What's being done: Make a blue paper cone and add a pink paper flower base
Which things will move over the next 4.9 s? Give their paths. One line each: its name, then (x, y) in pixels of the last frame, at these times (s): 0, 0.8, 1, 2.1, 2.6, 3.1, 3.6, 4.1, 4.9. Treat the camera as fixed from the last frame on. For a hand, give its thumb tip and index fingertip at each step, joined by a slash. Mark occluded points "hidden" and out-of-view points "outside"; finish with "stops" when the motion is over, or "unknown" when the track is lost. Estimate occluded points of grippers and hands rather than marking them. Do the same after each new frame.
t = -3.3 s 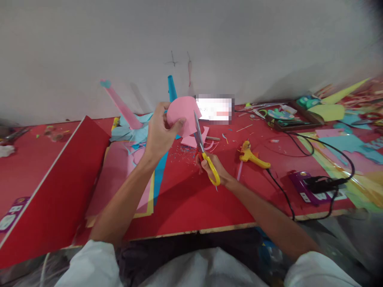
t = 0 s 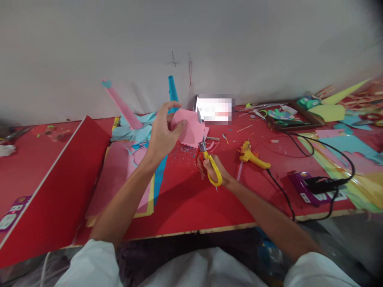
pink paper flower cutout: (189, 128) (193, 130) (195, 130) (192, 152) (208, 137) (190, 116) (178, 106) (184, 110) (185, 113)
scissors with yellow and red handles: (204, 150) (203, 150) (202, 151) (210, 150) (232, 144) (215, 144) (202, 150) stops
left hand: (186, 123)/(182, 108) (189, 126)/(186, 112) (191, 126)/(188, 115) (193, 141)/(193, 143) (215, 145)/(209, 141) (200, 126)/(189, 132) (187, 117)/(176, 125) (189, 122)/(180, 128) (191, 123)/(182, 131)
right hand: (205, 160)/(202, 168) (202, 159)/(201, 168) (198, 161)/(200, 170) (193, 159)/(203, 156) (206, 146)/(217, 153) (210, 151)/(201, 155) (199, 159)/(199, 165) (197, 160)/(200, 166) (200, 160)/(202, 167)

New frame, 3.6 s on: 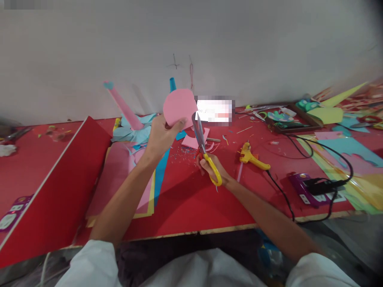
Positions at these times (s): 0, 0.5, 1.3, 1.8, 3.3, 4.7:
pink paper flower cutout: (180, 108) (185, 112) (186, 114) (186, 115) (194, 126) (199, 129)
left hand: (188, 118)/(177, 126) (190, 123)/(181, 129) (192, 124)/(183, 132) (195, 125)/(185, 132) (197, 122)/(184, 127) (200, 127)/(187, 132)

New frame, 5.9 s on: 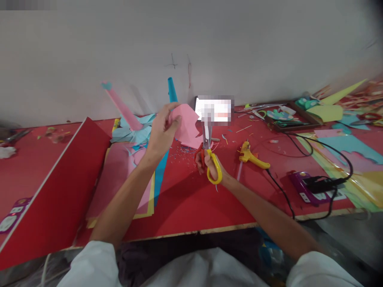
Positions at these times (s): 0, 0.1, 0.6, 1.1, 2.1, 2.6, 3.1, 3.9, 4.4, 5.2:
pink paper flower cutout: (186, 125) (188, 129) (200, 143) (202, 143) (183, 108) (190, 114) (191, 116) (191, 118) stops
scissors with yellow and red handles: (208, 147) (209, 146) (217, 143) (220, 141) (203, 150) (204, 149) stops
left hand: (182, 116)/(182, 107) (183, 117)/(187, 110) (193, 137)/(204, 130) (201, 137)/(202, 130) (192, 117)/(182, 126) (192, 125)/(183, 133) (194, 127)/(187, 135) (202, 128)/(194, 133) (203, 129)/(196, 133) (204, 129)/(197, 135)

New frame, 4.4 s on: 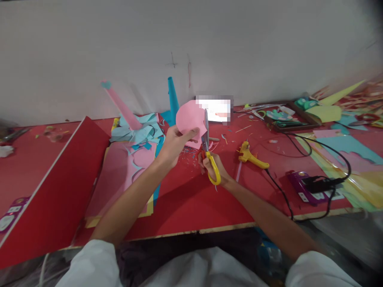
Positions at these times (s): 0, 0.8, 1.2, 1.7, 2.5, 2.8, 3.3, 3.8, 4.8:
pink paper flower cutout: (191, 119) (193, 120) (180, 106) (181, 106) (200, 141) (205, 143) (199, 133) (203, 134) (197, 137)
scissors with yellow and red handles: (206, 148) (207, 148) (203, 148) (179, 173) stops
left hand: (203, 128)/(196, 133) (204, 129)/(197, 135) (195, 120)/(182, 119) (186, 120)/(178, 123) (200, 151)/(198, 154) (207, 153)/(196, 156) (188, 128)/(186, 126) (187, 124)/(187, 124) (180, 118)/(178, 118)
right hand: (203, 159)/(201, 164) (205, 159)/(200, 164) (198, 155)/(200, 160) (186, 172)/(186, 163) (201, 147)/(202, 138) (204, 145)/(200, 142) (212, 139)/(214, 144) (226, 133)/(227, 149) (214, 139)/(216, 141)

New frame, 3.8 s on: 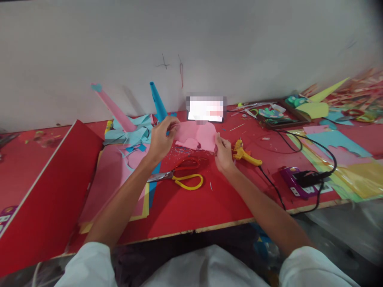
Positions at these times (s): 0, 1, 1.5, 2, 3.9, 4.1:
pink paper flower cutout: (196, 135) (191, 137) (179, 149) (191, 143) stops
left hand: (180, 125)/(180, 125) (172, 119)/(171, 120) (176, 125)/(170, 127) (169, 118)/(177, 124) unknown
right hand: (218, 132)/(221, 148) (208, 139)/(210, 141) (195, 149)/(197, 140) (201, 141)/(203, 142) (206, 139)/(207, 139) (206, 139)/(207, 139)

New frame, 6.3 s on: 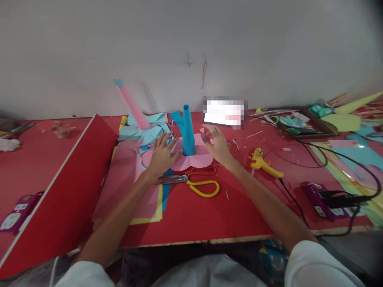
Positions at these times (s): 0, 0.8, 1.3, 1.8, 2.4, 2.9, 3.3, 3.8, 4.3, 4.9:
pink paper flower cutout: (190, 155) (192, 159) (190, 154) (188, 152) (194, 149) stops
scissors with yellow and red handles: (187, 179) (187, 179) (187, 179) (187, 179) (187, 179) (186, 178) (198, 173) (236, 145) (238, 145) (205, 167)
blue paper cone: (189, 133) (190, 132) (198, 125) (208, 119) (199, 133) (189, 140) (173, 113) (186, 133) (174, 118) (153, 93)
left hand: (180, 150)/(179, 140) (190, 157)/(187, 143) (180, 143)/(170, 130) (177, 149)/(174, 136) (206, 128)/(198, 132) (190, 111)/(187, 118) (169, 80)/(167, 86) (172, 96)/(172, 106) unknown
right hand: (201, 136)/(199, 127) (186, 147)/(186, 133) (189, 139)/(191, 124) (197, 132)/(198, 115) (197, 147)/(197, 134) (202, 183)/(197, 172) (212, 172)/(210, 170) (216, 160)/(220, 163) (216, 157)/(222, 161) (205, 182)/(210, 185)

